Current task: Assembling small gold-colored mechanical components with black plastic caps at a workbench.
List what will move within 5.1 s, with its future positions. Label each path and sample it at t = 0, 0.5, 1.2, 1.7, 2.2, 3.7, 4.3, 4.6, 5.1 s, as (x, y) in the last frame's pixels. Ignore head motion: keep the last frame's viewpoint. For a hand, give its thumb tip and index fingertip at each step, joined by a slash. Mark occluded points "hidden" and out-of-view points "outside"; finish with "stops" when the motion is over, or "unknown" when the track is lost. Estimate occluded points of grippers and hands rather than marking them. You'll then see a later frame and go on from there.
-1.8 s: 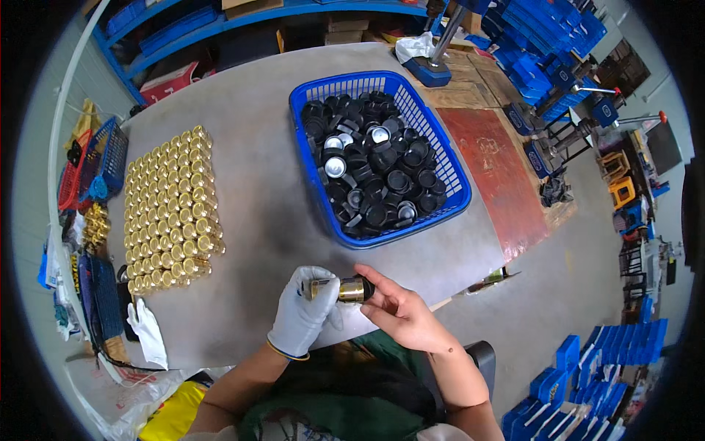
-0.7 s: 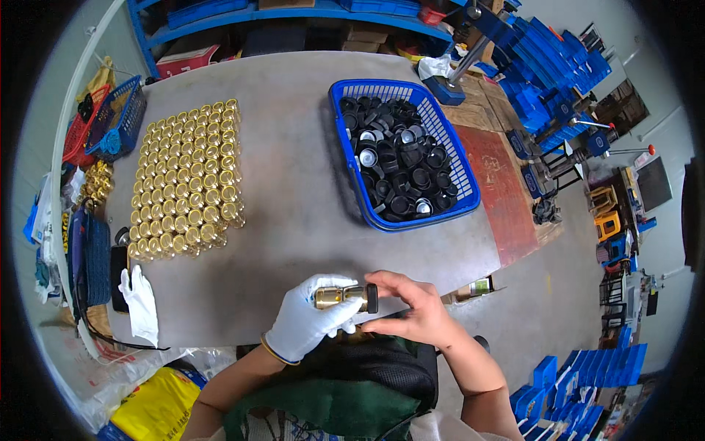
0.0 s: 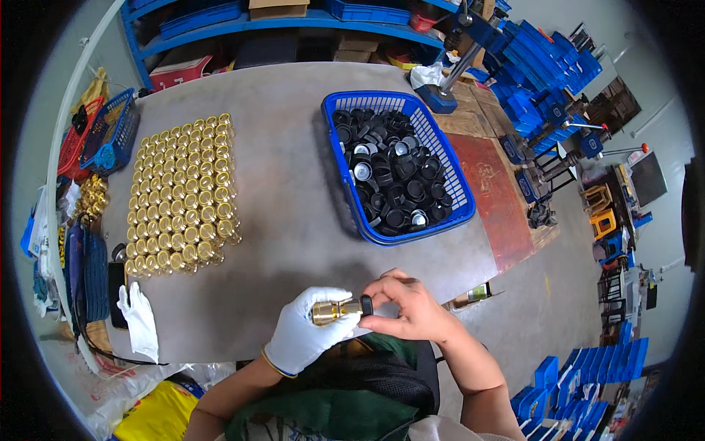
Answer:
gold metal cylinder: (335, 311) (312, 301) (322, 308) (318, 311) (322, 322) hidden (286, 111) stops
black plastic cap: (366, 306) (312, 286) (295, 310) (292, 307) (297, 319) hidden hidden hidden hidden
black plastic cap: hidden hidden (350, 309) (344, 317) (349, 324) (287, 99) stops
left hand: (354, 321)/(342, 297) (324, 307)/(299, 263) (331, 311)/(316, 296) (330, 312)/(318, 296) (334, 328)/(324, 309) (298, 111)/(287, 93) (152, 211)/(141, 200) (133, 285)/(111, 272) (129, 271)/(109, 252)
right hand: (363, 322)/(367, 299) (394, 204)/(403, 199) (350, 327)/(346, 293) (348, 330)/(344, 299) (351, 358)/(347, 339) (365, 194)/(368, 182) (386, 185)/(389, 179) (383, 189)/(387, 183) (372, 181)/(379, 161)

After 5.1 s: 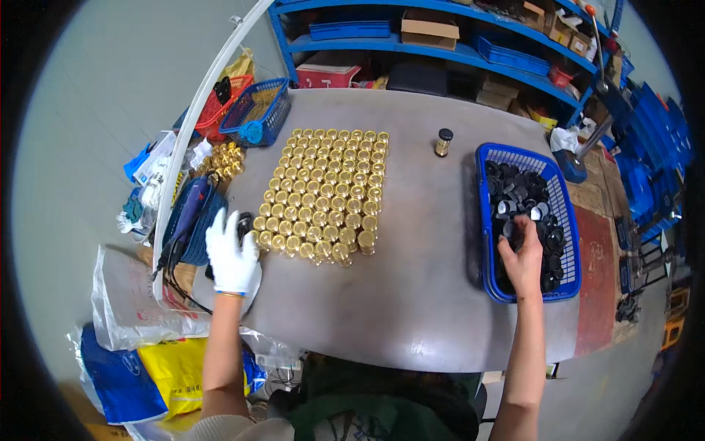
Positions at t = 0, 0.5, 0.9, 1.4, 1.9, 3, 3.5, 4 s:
gold metal cylinder: (367, 241) (400, 287) (428, 325) (434, 342) (433, 344) (437, 323) (440, 329) (441, 337)
black plastic cap: (515, 234) (511, 264) (451, 332) (458, 350) (457, 357) (410, 315) (414, 324) (415, 330)
black plastic cap: hidden hidden hidden hidden hidden (523, 271) (464, 335) (465, 341)
left hand: (248, 238)/(234, 215) (374, 261)/(377, 235) (422, 320)/(423, 310) (445, 349)/(444, 337) (444, 349)/(443, 339) (435, 321)/(435, 299) (443, 333)/(439, 317) (447, 342)/(440, 327)
right hand: (506, 237)/(517, 221) (507, 282)/(520, 254) (439, 348)/(451, 319) (449, 365)/(462, 336) (445, 368)/(462, 344) (514, 281)/(522, 261) (458, 353)/(465, 322) (458, 356)/(465, 337)

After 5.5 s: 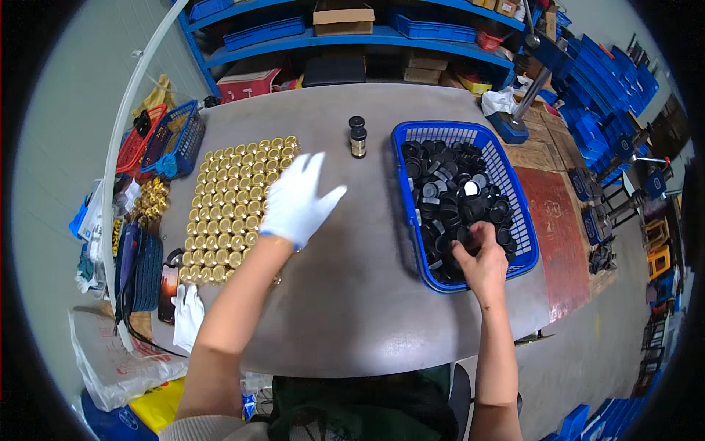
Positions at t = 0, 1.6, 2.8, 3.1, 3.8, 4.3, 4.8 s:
gold metal cylinder: hidden (372, 350) (375, 357) (380, 363) (364, 339) (386, 346) (383, 353)
black plastic cap: (469, 238) (401, 357) (408, 362) (415, 358) (340, 325) (361, 339) (361, 347)
black plastic cap: hidden hidden hidden hidden (453, 272) (413, 349) (410, 355)
left hand: (339, 194)/(313, 152) (386, 350)/(386, 337) (393, 362)/(394, 352) (398, 371)/(395, 348) (372, 332)/(366, 316) (394, 344)/(383, 331) (398, 355)/(387, 332)
right hand: (457, 245)/(473, 230) (402, 369)/(402, 348) (405, 376)/(412, 361) (405, 369)/(416, 359) (458, 272)/(454, 263) (412, 361)/(411, 327) (410, 367)/(411, 340)

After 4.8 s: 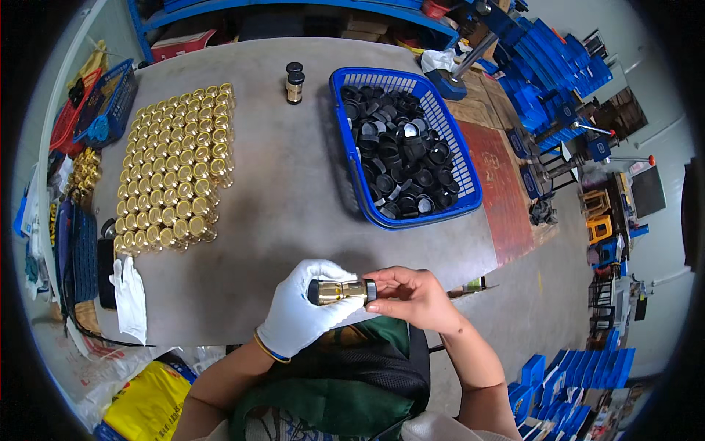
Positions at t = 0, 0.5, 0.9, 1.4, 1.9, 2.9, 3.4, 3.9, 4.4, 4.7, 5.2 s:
gold metal cylinder: (342, 291) (345, 288) (315, 183) (304, 138) (296, 104) stops
gold metal cylinder: (220, 171) (220, 171) (220, 171) (220, 171) (249, 204) (330, 285) (345, 291) (352, 300) (336, 276) (332, 281) (338, 285)
black plastic cap: (314, 292) (316, 285) (296, 184) hidden hidden hidden hidden hidden hidden hidden hidden
black plastic cap: (370, 291) (375, 293) (335, 182) (290, 90) (299, 88) stops
black plastic cap: hidden hidden hidden hidden (427, 160) (361, 287) (376, 295) (353, 281) (306, 275) (304, 278) (308, 281)
left hand: (354, 297)/(339, 273) (360, 298)/(344, 269) (327, 188)/(301, 143) (303, 106)/(272, 73) (245, 192)/(226, 139) (343, 289)/(340, 277) (361, 306)/(354, 281) (362, 299)/(351, 254) (341, 277)/(332, 261) (339, 281)/(329, 265) (347, 285)/(336, 262)
right hand: (370, 310)/(365, 281) (366, 301)/(379, 280) (405, 177)/(411, 177) (406, 171)/(412, 163) (420, 162)/(426, 158) (357, 305)/(361, 270) (368, 295)/(373, 283) (415, 186)/(415, 173) (364, 298)/(365, 251) (365, 302)/(363, 268) (364, 306)/(362, 275)

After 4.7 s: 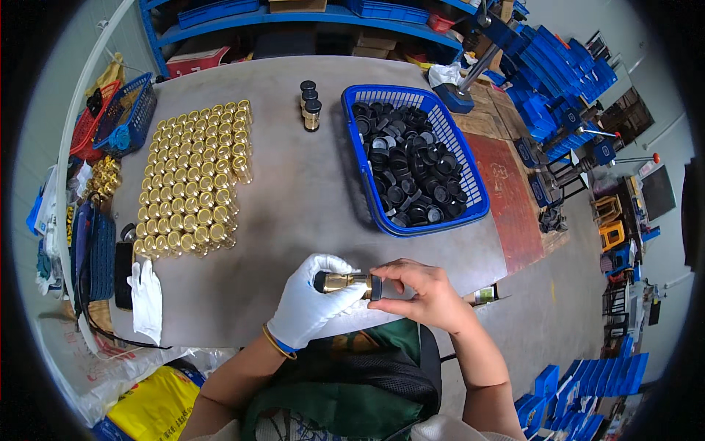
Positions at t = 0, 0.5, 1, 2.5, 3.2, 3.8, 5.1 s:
gold metal cylinder: (346, 284) (352, 288) (354, 289) (316, 132) stops
gold metal cylinder: (241, 168) (241, 168) (241, 168) hidden (328, 232) (343, 284) (344, 285)
black plastic cap: (376, 288) (380, 290) (384, 290) (317, 117) stops
black plastic cap: hidden hidden hidden hidden (355, 262) (371, 287) (377, 292)
left hand: (353, 286)/(344, 271) (361, 289)/(350, 267) (364, 296)/(349, 265) (308, 151)/(285, 109) (314, 224)/(310, 217) (353, 283)/(353, 279) (359, 298)/(359, 282)
right hand: (377, 306)/(375, 272) (376, 309)/(375, 280) (377, 317)/(376, 282) (407, 189)/(413, 186) (356, 279)/(366, 223) (372, 306)/(373, 274) (377, 307)/(376, 280)

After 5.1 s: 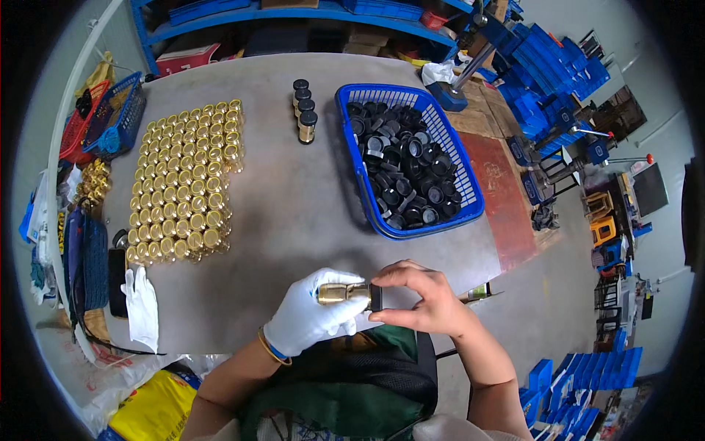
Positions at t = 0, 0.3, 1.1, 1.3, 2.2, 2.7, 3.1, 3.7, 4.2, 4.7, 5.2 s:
gold metal cylinder: (344, 293) (314, 299) (372, 280) (372, 274) (332, 305) (328, 293) (344, 284) (321, 192) (310, 143) stops
gold metal cylinder: (232, 157) (232, 157) (232, 157) (232, 157) (232, 157) (232, 157) (232, 157) (232, 157) (265, 193) (324, 254) (324, 280)
black plastic cap: (376, 298) (351, 297) (353, 263) (326, 260) (303, 299) (302, 292) (314, 298) hidden hidden hidden hidden
black plastic cap: hidden hidden (423, 203) (413, 245) (361, 307) (355, 297) (370, 285) (311, 131) stops
black plastic cap: hidden hidden hidden hidden hidden hidden hidden hidden (417, 184) (350, 266) (354, 284)
left hand: (357, 303)/(356, 286) (336, 313)/(331, 286) (374, 287)/(349, 241) (364, 270)/(342, 241) (341, 302)/(325, 281) (339, 295)/(331, 280) (354, 302)/(338, 272) (319, 148)/(288, 110) (249, 176)/(243, 135) (313, 248)/(311, 247) (340, 290)/(333, 276)
right hand: (376, 312)/(374, 285) (346, 303)/(354, 284) (396, 199)/(403, 193) (390, 258)/(393, 223) (361, 318)/(359, 284) (357, 308)/(353, 285) (359, 292)/(366, 283) (396, 204)/(402, 196) (402, 191)/(417, 174) (346, 287)/(344, 249) (355, 302)/(350, 267)

